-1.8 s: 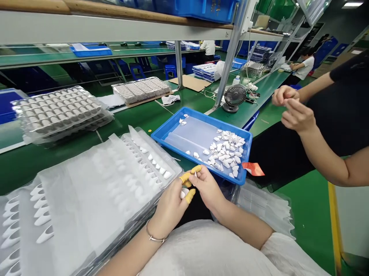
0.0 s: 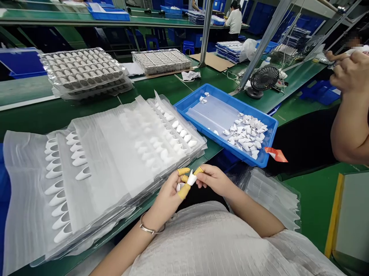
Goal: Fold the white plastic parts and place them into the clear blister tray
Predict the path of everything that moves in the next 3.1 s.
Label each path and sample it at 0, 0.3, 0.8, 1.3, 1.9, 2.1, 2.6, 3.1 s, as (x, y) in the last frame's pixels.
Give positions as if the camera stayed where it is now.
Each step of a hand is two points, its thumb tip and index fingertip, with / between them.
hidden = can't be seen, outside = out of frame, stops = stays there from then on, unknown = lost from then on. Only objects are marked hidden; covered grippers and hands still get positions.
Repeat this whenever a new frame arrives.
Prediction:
white plastic part: (191, 179) (190, 182) (193, 184) (191, 181) (193, 184) (193, 184) (177, 190) (64, 187)
white plastic part: (179, 186) (178, 190) (181, 192) (179, 189) (183, 193) (183, 194) (159, 201) (139, 226)
left hand: (191, 184)/(192, 174) (192, 187)/(191, 181) (188, 191)/(192, 183) (191, 185)/(192, 177) (189, 191)/(190, 186) (187, 192)/(189, 187) (167, 201)/(165, 185) (140, 238)/(151, 213)
right hand: (196, 175)/(197, 182) (193, 184)/(196, 185) (199, 164)/(204, 174) (194, 174)/(196, 181) (193, 172)/(202, 182) (198, 169)/(203, 179) (174, 182)/(186, 186) (76, 183)/(85, 187)

